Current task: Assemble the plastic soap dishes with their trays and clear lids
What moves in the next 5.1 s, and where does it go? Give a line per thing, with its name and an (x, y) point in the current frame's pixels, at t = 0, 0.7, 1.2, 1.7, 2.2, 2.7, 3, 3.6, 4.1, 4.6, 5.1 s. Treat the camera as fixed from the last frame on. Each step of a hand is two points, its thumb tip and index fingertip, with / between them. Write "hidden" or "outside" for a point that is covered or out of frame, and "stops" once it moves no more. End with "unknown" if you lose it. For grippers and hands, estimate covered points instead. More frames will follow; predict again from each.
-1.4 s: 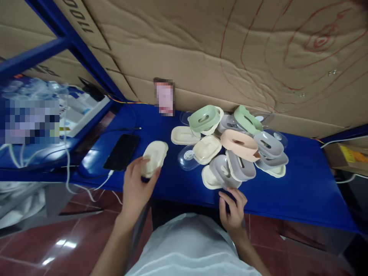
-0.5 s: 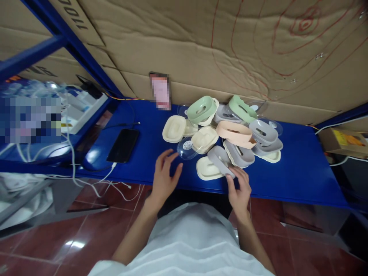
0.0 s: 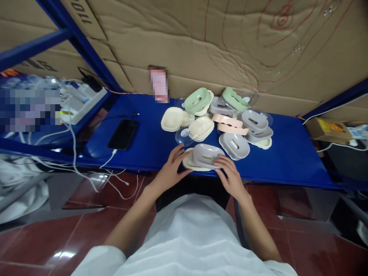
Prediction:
cream oval tray: (173, 120) (173, 120) (173, 120) (173, 120) (173, 120) (172, 121) (179, 147) (181, 154) (180, 154) (174, 151) (170, 150)
grey slotted soap dish: (208, 156) (189, 159) (185, 157) (186, 157) (167, 157) (145, 136) (148, 123) stops
clear lid with sticker: (185, 135) (185, 135) (185, 138) (186, 153) (166, 154) (144, 133) (146, 120) stops
clear lid with sticker: hidden hidden hidden hidden hidden hidden hidden (183, 107) (198, 136) (210, 151) (201, 153)
left hand: (190, 169)/(191, 155) (182, 171)/(183, 163) (182, 170)/(174, 149) (181, 169)/(178, 151) (165, 168)/(157, 154) (151, 149)/(145, 138) (155, 143)/(157, 127) (172, 164)/(177, 160) (174, 164)/(177, 161) (173, 161)/(174, 159) (173, 161)/(174, 158)
right hand: (218, 171)/(213, 164) (203, 147)/(196, 136) (198, 149)/(199, 135) (195, 168)/(191, 155) (193, 168)/(189, 151) (172, 135)/(170, 134) (196, 156)/(186, 155) (194, 116)/(193, 117) (208, 129)/(210, 132) (228, 153)/(226, 145) (207, 154)/(204, 143)

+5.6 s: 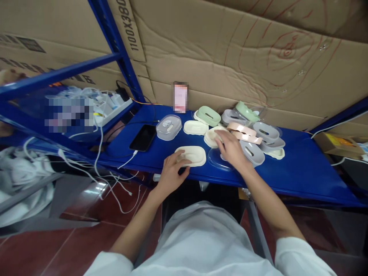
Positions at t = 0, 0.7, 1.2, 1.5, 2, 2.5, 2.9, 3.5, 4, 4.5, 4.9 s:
green slotted soap dish: (209, 116) (195, 145) (190, 155) (192, 158) (191, 159) (192, 158) (192, 159) (172, 154) (165, 143) (165, 140) (165, 140)
clear lid with sticker: (220, 159) (219, 159) (218, 158) (217, 153) (192, 156) (192, 155) (193, 156) (171, 151) (164, 140) (165, 136) (165, 136)
cream oval tray: (215, 136) (215, 136) (215, 136) (215, 136) (215, 136) (215, 136) (215, 136) (215, 136) (217, 140) (200, 150) (197, 159)
left hand: (187, 166)/(191, 163) (186, 165)/(181, 146) (185, 167)/(188, 160) (186, 168)/(186, 152) (187, 170)/(181, 147) (186, 169)/(183, 149) (186, 169)/(184, 149) (173, 167)/(166, 157) (168, 152)/(159, 144) (201, 170)/(202, 159) (189, 170)/(189, 169)
right hand: (216, 142)/(213, 134) (207, 154)/(202, 149) (214, 169)/(210, 156) (223, 164)/(222, 150) (199, 167)/(190, 158) (198, 166)/(190, 158) (196, 169)/(190, 157) (200, 161)/(201, 146) (205, 157)/(208, 144) (206, 162)/(197, 158) (238, 154)/(236, 146)

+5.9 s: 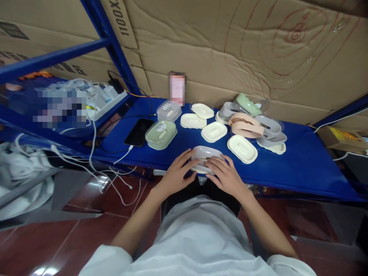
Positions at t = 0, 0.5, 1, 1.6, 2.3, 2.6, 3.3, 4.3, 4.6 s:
grey slotted soap dish: (206, 159) (206, 159) (206, 159) (206, 159) (203, 158) (200, 158) (181, 125) (165, 105) (165, 105)
cream oval tray: (242, 149) (241, 148) (251, 155) (255, 163) stops
clear lid with sticker: hidden hidden (240, 136) (235, 136) (203, 155) (200, 154) (180, 121) (165, 100) (165, 100)
cream oval tray: (193, 121) (193, 121) (193, 121) (193, 121) (193, 121) (193, 121) (193, 121) (194, 121) (194, 132)
peach slotted soap dish: (246, 124) (246, 124) (246, 124) (243, 122) (244, 145) stops
left hand: (193, 172)/(202, 161) (194, 170)/(198, 164) (195, 168)/(198, 164) (195, 169)/(198, 164) (197, 169)/(195, 152) (196, 169)/(194, 151) (179, 143)/(168, 125) (200, 133)/(198, 122) (197, 144)/(200, 137)
right hand: (209, 175)/(203, 165) (242, 160)/(243, 150) (248, 151)/(246, 142) (236, 133)/(236, 122) (206, 148)/(200, 143) (201, 170)/(198, 150) (211, 168)/(217, 147) (212, 164)/(210, 154) (211, 146)/(207, 134)

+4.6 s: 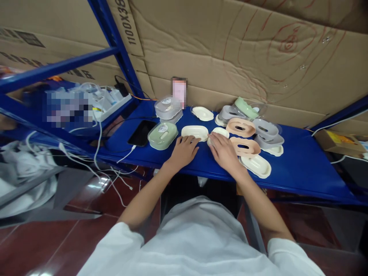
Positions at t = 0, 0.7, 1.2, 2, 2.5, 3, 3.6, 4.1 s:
cream oval tray: (202, 113) (197, 149) (196, 156) (196, 157) (196, 157) (197, 160) hidden hidden
peach slotted soap dish: (244, 147) (244, 147) (244, 147) (240, 139) (224, 150) (213, 155) (197, 157) (195, 156)
left hand: (197, 146)/(200, 139) (190, 160)/(195, 154) (190, 166)/(193, 163) (190, 165)/(194, 164) (190, 166)/(194, 164) (191, 169)/(193, 158) (191, 168)/(193, 162) (190, 168)/(191, 156)
right hand: (210, 147)/(207, 136) (207, 156)/(204, 155) (205, 120)/(203, 114) (241, 152)/(240, 143) (231, 145)/(233, 136) (223, 170)/(217, 159) (207, 136)/(201, 128) unknown

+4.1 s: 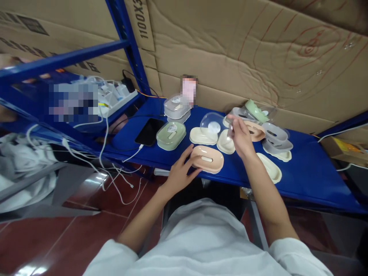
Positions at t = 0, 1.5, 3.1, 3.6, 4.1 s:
cream oval tray: (203, 136) (203, 136) (203, 136) (205, 144) (203, 150)
peach slotted soap dish: (207, 159) (208, 160) hidden (198, 122) (200, 122)
clear lid with sticker: hidden (207, 156) hidden (198, 119) (200, 119)
left hand: (200, 170)/(201, 158) (201, 169)/(202, 149) (206, 157)/(203, 139) (205, 159)/(207, 152) (203, 160)/(206, 157)

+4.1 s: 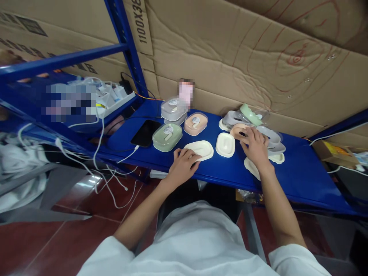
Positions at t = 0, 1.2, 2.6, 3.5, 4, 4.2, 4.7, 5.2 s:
cream oval tray: (199, 151) (197, 163) hidden hidden hidden hidden hidden hidden
peach slotted soap dish: (243, 133) (226, 158) (207, 161) (206, 161) (206, 161) (206, 161) (205, 162) (201, 160)
clear lid with sticker: hidden hidden hidden (238, 115) (237, 121) (234, 122) (226, 126) (208, 144)
grey slotted soap dish: (234, 120) (234, 120) (234, 120) (234, 120) (224, 123) (219, 125) (213, 132) (213, 132)
left hand: (199, 161)/(202, 158) (190, 174)/(194, 168) (195, 172)/(198, 163) (195, 172)/(197, 163) (196, 171)/(197, 163) (195, 172)/(197, 163) (195, 172)/(197, 163) (195, 171)/(191, 151)
right hand: (243, 139)/(246, 127) (220, 173)/(216, 162) (245, 126)/(247, 116) (243, 127)/(245, 119) (236, 131)/(238, 119) (231, 132)/(233, 121) (229, 138)/(225, 121) (218, 157)/(212, 140)

